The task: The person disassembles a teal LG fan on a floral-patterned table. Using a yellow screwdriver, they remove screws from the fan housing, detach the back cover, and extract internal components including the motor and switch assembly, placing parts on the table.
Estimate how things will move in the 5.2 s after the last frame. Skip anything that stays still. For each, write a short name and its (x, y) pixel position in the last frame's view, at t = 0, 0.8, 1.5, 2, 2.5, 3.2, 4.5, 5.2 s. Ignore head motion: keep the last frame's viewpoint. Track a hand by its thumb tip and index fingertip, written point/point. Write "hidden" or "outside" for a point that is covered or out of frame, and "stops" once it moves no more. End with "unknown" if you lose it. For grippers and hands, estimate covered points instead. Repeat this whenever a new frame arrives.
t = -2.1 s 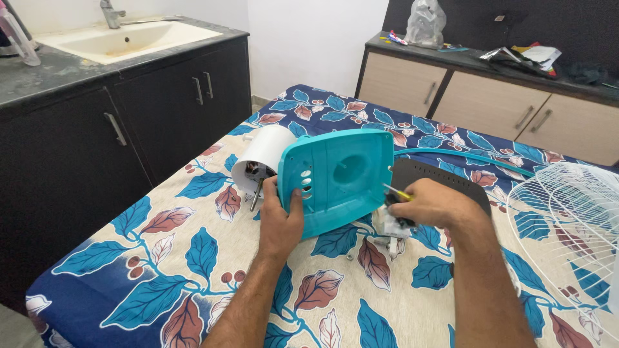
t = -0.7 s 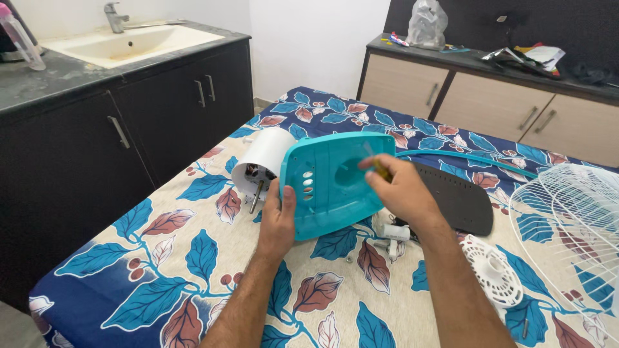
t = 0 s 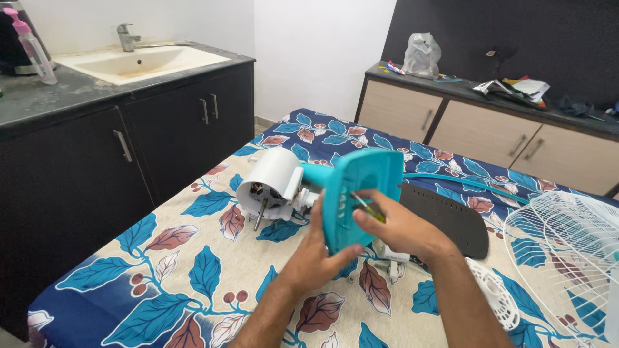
teal fan base: (358, 198) (361, 162) (345, 164) stops
yellow screwdriver: (372, 211) (415, 208) (446, 206) (483, 274) (473, 273) (458, 270) (426, 246) (402, 238)
white round vented cover: (494, 293) (494, 293) (494, 293) (487, 298) (457, 222) stops
black round knob: hidden hidden (456, 296) (456, 296) (465, 299) (434, 232) stops
black switch assembly: (405, 245) (405, 245) (405, 245) (405, 245) (405, 245) (405, 245) (407, 245) (387, 231)
white cylindrical capacitor: (396, 254) (396, 254) (396, 254) (396, 254) (396, 254) (396, 254) (396, 254) (378, 252)
left hand: (360, 249)/(325, 189) (333, 236)/(331, 214) (334, 235)/(332, 223) (342, 250)/(334, 243) (343, 253)/(335, 247) (342, 252)/(335, 247) (353, 267)/(342, 253) (343, 255)/(341, 251)
right hand: (350, 210)/(355, 191) (349, 185)/(365, 185) (430, 204)/(432, 201) (477, 288)/(481, 268) (467, 295)/(471, 273) (457, 290)/(462, 284) (417, 267)/(431, 248) (391, 249)/(402, 233)

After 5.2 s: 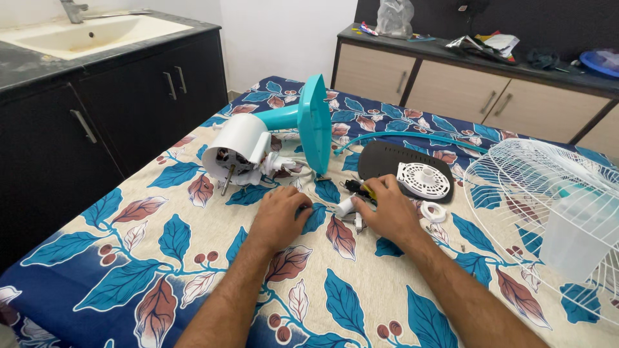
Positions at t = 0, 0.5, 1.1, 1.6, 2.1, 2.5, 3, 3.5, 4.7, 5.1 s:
yellow screwdriver: (367, 191) (359, 182) (359, 191) (348, 177) (333, 192) (344, 181) (345, 176) (349, 173) (342, 176) (342, 176)
white fan motor housing: (237, 150) (237, 150) (237, 150) (237, 150) (237, 150) (236, 147) (235, 150) (238, 152) (240, 151) (254, 158)
black switch assembly: (355, 188) (347, 184) (371, 176) (377, 175) stops
white cylindrical capacitor: (345, 207) (342, 201) hidden hidden (343, 165) stops
left hand: (310, 212)/(309, 208) (303, 209)/(308, 198) (303, 208)/(301, 197) (302, 208)/(300, 200) (303, 206)/(300, 201) (232, 174)/(219, 172) (225, 170)/(224, 164) (227, 177)/(221, 179) (227, 172)/(226, 178) (236, 166)/(229, 176)
right hand: (356, 202)/(366, 187) (348, 187)/(356, 181) (355, 196)/(362, 183) (345, 183)/(351, 173) (327, 189)/(331, 182) (337, 187)/(341, 170) (346, 188)/(351, 172) (357, 182)/(360, 178) (260, 182)/(268, 164) (274, 184)/(279, 167)

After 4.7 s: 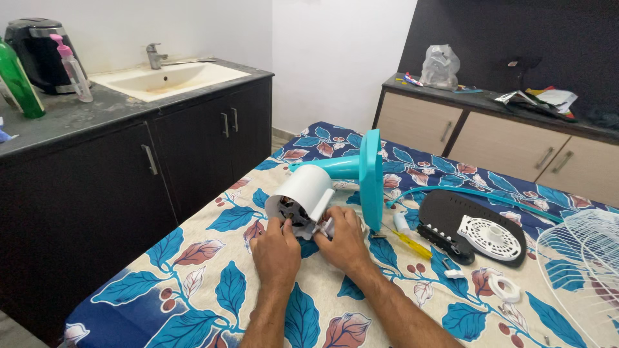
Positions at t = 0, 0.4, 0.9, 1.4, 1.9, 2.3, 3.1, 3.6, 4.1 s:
white fan motor housing: (300, 199) (318, 211) (344, 276) (347, 269) (347, 269) (349, 268) (350, 268) (350, 264) (353, 272)
left hand: (290, 222)/(287, 227) (304, 221)/(295, 229) (339, 234)/(339, 225) (382, 271)/(365, 230) (378, 288)/(369, 236) (384, 287)/(365, 228) (397, 278)/(360, 209) (369, 221)/(360, 227) (385, 204)/(372, 222)
right hand: (318, 234)/(327, 215) (338, 241)/(343, 223) (391, 270)/(388, 271) (392, 261)/(388, 258) (404, 271)/(394, 263) (404, 263)/(394, 271) (399, 275)/(391, 263) (398, 260)/(386, 251) (407, 253)/(394, 250)

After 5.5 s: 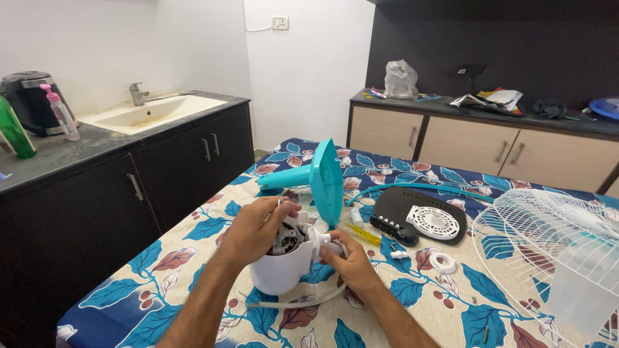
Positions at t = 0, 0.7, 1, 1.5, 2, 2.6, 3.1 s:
white round vented cover: (433, 222) (433, 222) (433, 222) (433, 222) (433, 222) (418, 214) (415, 215)
left hand: (286, 206)/(295, 213) (298, 211)/(291, 213) (296, 206)/(288, 214) (305, 198)/(294, 216) (304, 201)/(297, 212) (301, 200)/(295, 207) (292, 197)/(289, 199)
right hand: (321, 250)/(320, 242) (323, 253)/(322, 243) (341, 240)/(337, 235) (346, 237)/(338, 234) (417, 211)/(427, 200) (421, 233)/(433, 233) (411, 228)/(444, 204)

